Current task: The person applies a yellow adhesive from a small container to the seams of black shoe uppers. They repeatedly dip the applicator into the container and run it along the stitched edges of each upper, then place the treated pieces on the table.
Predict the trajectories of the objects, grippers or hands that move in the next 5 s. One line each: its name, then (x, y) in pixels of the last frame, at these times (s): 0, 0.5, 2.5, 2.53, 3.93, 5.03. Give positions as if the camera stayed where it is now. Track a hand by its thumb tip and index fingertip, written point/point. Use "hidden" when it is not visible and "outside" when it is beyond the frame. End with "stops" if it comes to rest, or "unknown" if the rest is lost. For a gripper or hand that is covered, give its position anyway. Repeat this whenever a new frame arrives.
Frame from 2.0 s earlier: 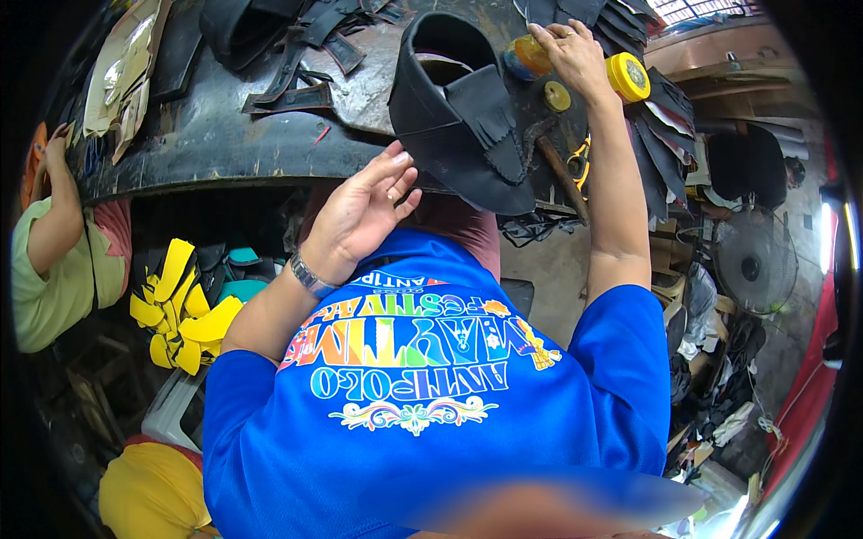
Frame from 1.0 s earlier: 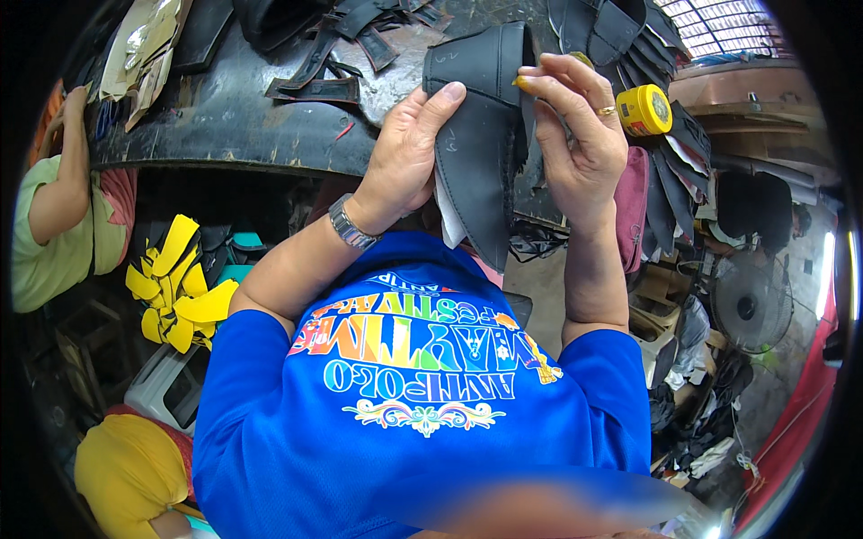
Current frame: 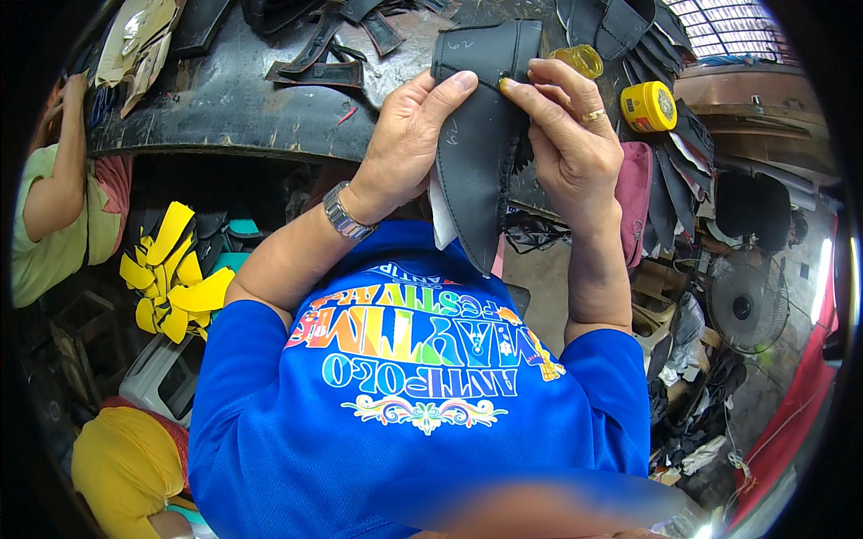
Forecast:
black leather shoe upper: (483, 135) (480, 142) (486, 116) (488, 117) stops
left hand: (465, 76)/(486, 79) (462, 72)/(479, 85) (446, 95)/(474, 96) (448, 95)/(476, 95) (453, 94)/(482, 94) (453, 90)/(477, 98)
right hand: (537, 112)/(507, 84) (527, 122)/(502, 105) (588, 89)/(579, 66) (577, 97)/(568, 73) (520, 124)/(503, 92) (557, 119)/(534, 111)

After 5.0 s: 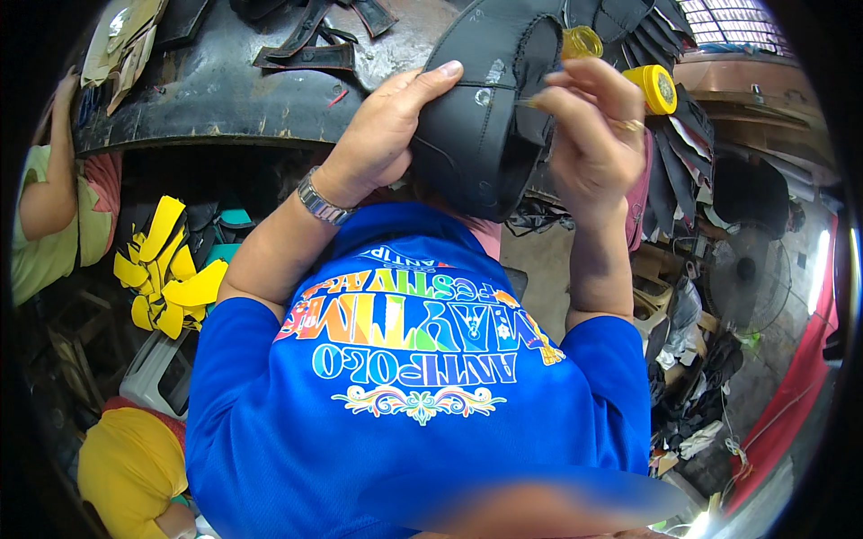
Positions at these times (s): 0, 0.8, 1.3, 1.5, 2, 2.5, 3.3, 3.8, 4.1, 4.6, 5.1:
black leather shoe upper: (485, 105) outside outside outside outside outside outside outside hidden hidden hidden
black leather shoe upper: hidden outside outside outside outside outside (466, 104) (483, 106) stops
left hand: (450, 70)/(475, 79) (406, 38)/(449, 43) (455, 145)/(459, 129) (458, 146)/(462, 130) (460, 142)/(464, 133) (398, 48)/(391, 13) (419, 50)/(459, 55) (460, 64)/(490, 63) (488, 79)/(508, 69) (472, 72)/(488, 65) (476, 75)/(496, 65)

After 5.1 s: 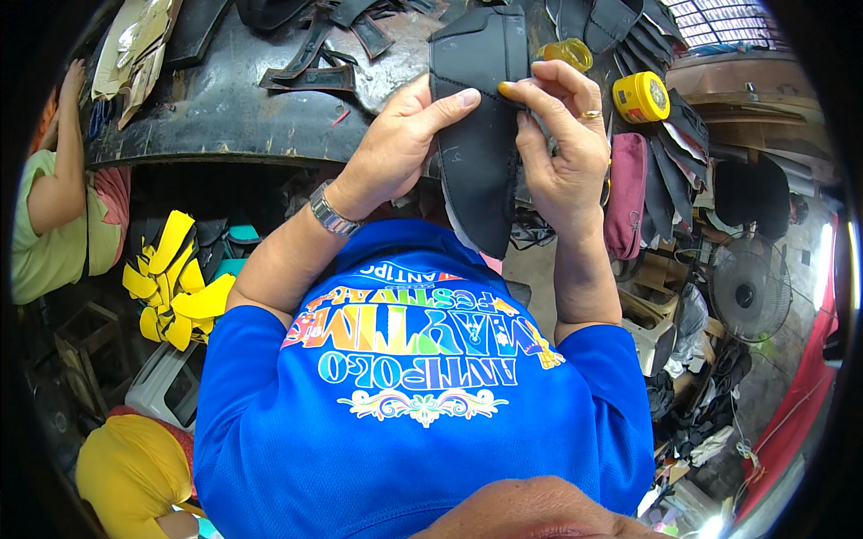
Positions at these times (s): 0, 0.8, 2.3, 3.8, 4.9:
black leather shoe upper: (477, 128) (478, 147) (462, 98) (472, 114) (477, 123)
left hand: (466, 93)/(486, 82) (465, 91)/(487, 88) (410, 82)/(439, 76) (442, 90)/(470, 87) (442, 83)/(470, 92)
right hand: (526, 115)/(508, 88) (523, 131)/(501, 109) (599, 71)/(596, 43) (524, 104)/(492, 72) (510, 116)/(492, 109)

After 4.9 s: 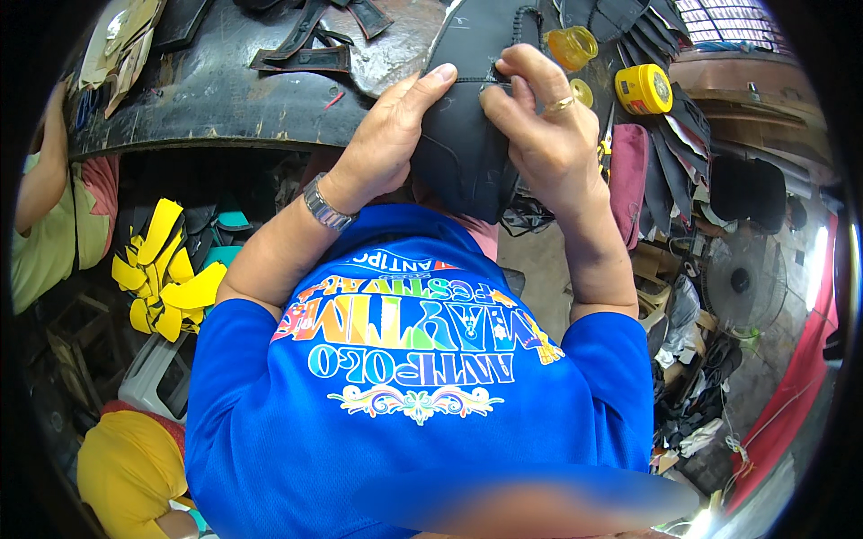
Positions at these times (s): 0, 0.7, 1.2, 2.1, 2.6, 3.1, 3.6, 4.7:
black leather shoe upper: (479, 108) (453, 128) (418, 131) outside outside outside outside outside
stack of nested black shoe uppers: (267, 7) (267, 7) (267, 7) (267, 7) (267, 7) (267, 7) outside outside
left hand: (444, 65)/(473, 75) (397, 42)/(442, 58) (387, 29)/(418, 55) (368, 30)/(420, 45) (411, 123)/(413, 114) (416, 123)/(420, 113) (265, 19)/outside outside
right hand: (514, 101)/(496, 94) (575, 116)/(572, 53) (530, 150)/(539, 35) unknown

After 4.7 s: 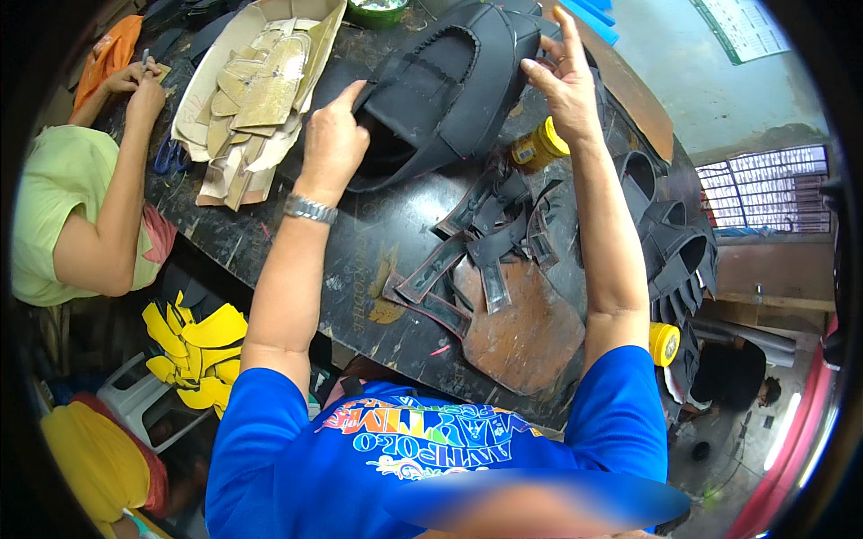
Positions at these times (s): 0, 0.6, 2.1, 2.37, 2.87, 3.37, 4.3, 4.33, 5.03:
stack of nested black shoe uppers: (438, 101) (454, 111) (441, 158) (389, 190) (391, 189) (388, 189) (393, 177) (395, 175) (370, 187)
black shoe upper with red trim: hidden hidden hidden (483, 52) (483, 52) (487, 43) (620, 92) (622, 97) (700, 243)
left hand: (350, 121)/(362, 83) (384, 135)/(392, 70) (411, 190)/(399, 83) (357, 225)/(358, 122) (361, 235)/(351, 130) (356, 239)/(344, 136) (388, 187)/(372, 103) (390, 186)/(375, 102) (654, 330)/(684, 308)
right hand: (524, 66)/(559, 15) (536, 86)/(573, 46) (525, 114)/(537, 75) (470, 151)/(496, 125) (493, 100)/(545, 41) (524, 81)/(550, 31) (655, 92)/(648, 80) (662, 99)/(641, 82) (675, 265)/(713, 228)

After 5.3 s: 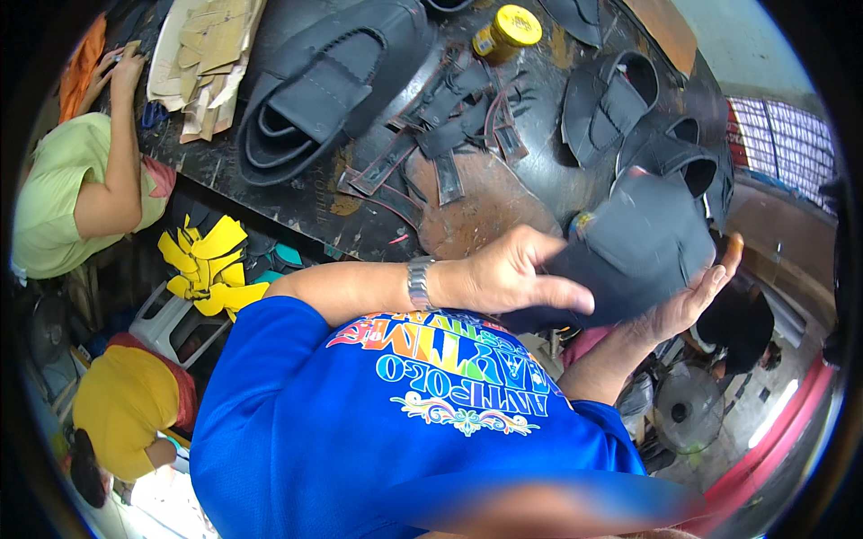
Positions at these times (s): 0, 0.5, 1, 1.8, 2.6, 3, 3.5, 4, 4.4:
black shoe upper with red trim: (627, 253) (504, 266) (507, 281) (509, 292) (499, 304) (494, 303) (533, 320) (492, 277) (496, 304)
left hand: (582, 309)/(602, 283) (477, 230)/(505, 223) (497, 228)/(526, 228) (514, 249)/(534, 243) (514, 249)/(532, 243) (509, 247)/(527, 235) (505, 313)/(529, 286) (472, 225)/(497, 221) (481, 274)/(510, 248)
right hand: (712, 268)/(724, 234) (639, 253)/(629, 237) (633, 232)/(632, 222) (549, 292)/(540, 287) (534, 288)/(524, 286) (532, 292)/(514, 292) (555, 324)/(646, 319) (597, 273)/(609, 254) (621, 237)/(619, 225)

